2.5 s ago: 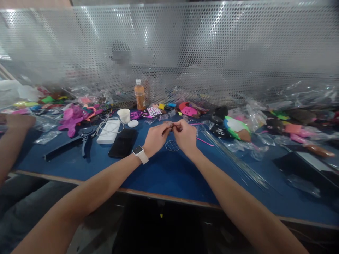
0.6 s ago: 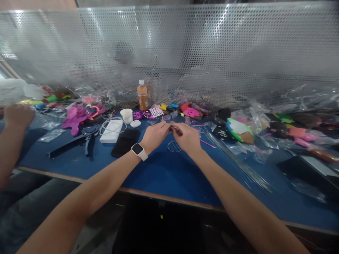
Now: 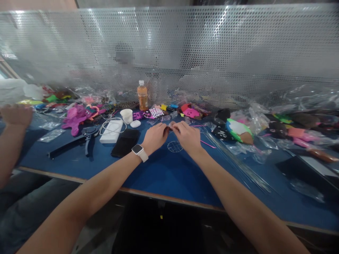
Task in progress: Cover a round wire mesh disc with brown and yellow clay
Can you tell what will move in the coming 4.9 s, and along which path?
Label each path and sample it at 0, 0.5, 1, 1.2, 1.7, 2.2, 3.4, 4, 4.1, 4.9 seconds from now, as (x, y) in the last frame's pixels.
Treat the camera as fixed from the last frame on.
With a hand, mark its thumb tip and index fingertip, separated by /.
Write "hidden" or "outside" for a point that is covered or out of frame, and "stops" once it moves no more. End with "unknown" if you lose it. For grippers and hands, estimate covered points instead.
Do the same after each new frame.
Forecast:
left hand: (167, 129)/(166, 132) (166, 128)/(165, 131) (166, 128)/(165, 130) (165, 128)/(166, 130) (165, 129)/(166, 130) (164, 129)/(164, 132) (162, 131)/(163, 134) (167, 132)/(163, 134) (168, 132)/(165, 132) (173, 136)/(171, 137)

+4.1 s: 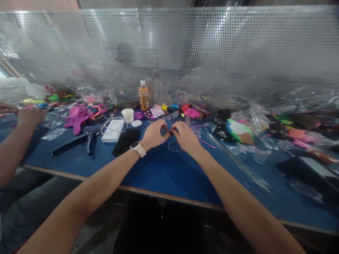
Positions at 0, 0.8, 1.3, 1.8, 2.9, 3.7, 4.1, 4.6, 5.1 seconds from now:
brown clay lump: (170, 132) (171, 132) (176, 132) (178, 130) stops
left hand: (169, 132)/(166, 131) (174, 135)/(172, 136) (173, 134)/(171, 133) (172, 130)/(172, 130) (172, 129)/(170, 132) (171, 127)/(171, 131) stops
right hand: (173, 129)/(172, 132) (174, 132)/(174, 134) (175, 137)/(172, 133) (173, 134)/(174, 127) (171, 134)/(172, 132) (173, 131)/(174, 133) stops

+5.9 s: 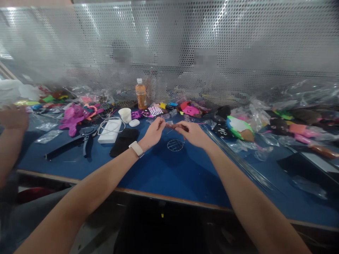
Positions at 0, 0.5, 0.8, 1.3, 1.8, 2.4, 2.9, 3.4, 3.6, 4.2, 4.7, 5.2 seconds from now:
brown clay lump: (179, 127) (181, 127) (183, 124) (178, 128) (181, 126) (189, 129) (184, 127) (177, 130) (177, 130) (181, 129) (190, 124) (185, 122)
left hand: (164, 123)/(164, 126) (161, 121)/(162, 124) (157, 120)/(157, 122) (165, 123)/(164, 126) (168, 124)/(168, 121) (165, 121)/(167, 115) (167, 122)/(168, 115) (165, 122)/(164, 119) (165, 121)/(165, 118) (169, 122)/(171, 117) (165, 118)/(165, 111) (168, 121)/(168, 112)
right hand: (175, 129)/(175, 131) (178, 128)/(178, 131) (184, 123)/(184, 127) (171, 129)/(172, 127) (174, 123)/(174, 127) (189, 114)/(189, 125) (174, 126)/(176, 128) (169, 131)/(175, 134) (171, 130)/(177, 134) (174, 129)/(178, 133) (175, 127)/(180, 120) (185, 116)/(182, 117)

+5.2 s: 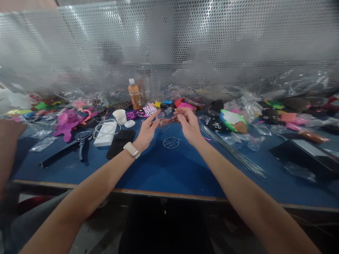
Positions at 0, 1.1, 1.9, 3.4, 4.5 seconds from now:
brown clay lump: (179, 119) (192, 123) (176, 117) (170, 122) (178, 122)
left hand: (162, 119)/(161, 110) (167, 123)/(168, 109) (168, 123)/(166, 108) (169, 125)/(166, 119) (172, 128)/(168, 126)
right hand: (178, 113)/(175, 114) (202, 104)/(191, 121) (181, 111)/(170, 113) (168, 120)/(163, 120) (175, 115)/(172, 118)

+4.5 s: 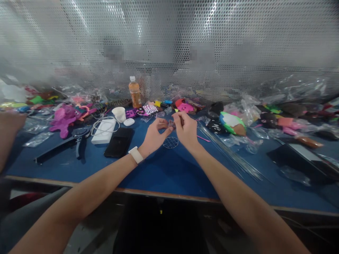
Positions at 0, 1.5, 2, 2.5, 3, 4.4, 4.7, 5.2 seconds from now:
brown clay lump: (179, 122) (191, 117) (178, 120) (182, 121) (179, 123) (183, 122) (185, 126) (182, 126)
small clear plastic wrapper: (169, 124) (178, 125) (175, 124) (164, 118) (162, 121) stops
left hand: (173, 128)/(169, 126) (175, 131)/(178, 134) (175, 130)/(177, 133) (167, 121)/(165, 121) (164, 120)/(160, 124) (161, 117)/(154, 123) stops
right hand: (176, 115)/(172, 118) (201, 105)/(177, 111) (185, 107)/(174, 113) (170, 123)/(171, 119) (170, 123)/(170, 123) (175, 116)/(174, 122) (200, 105)/(185, 124) (186, 107)/(180, 116)

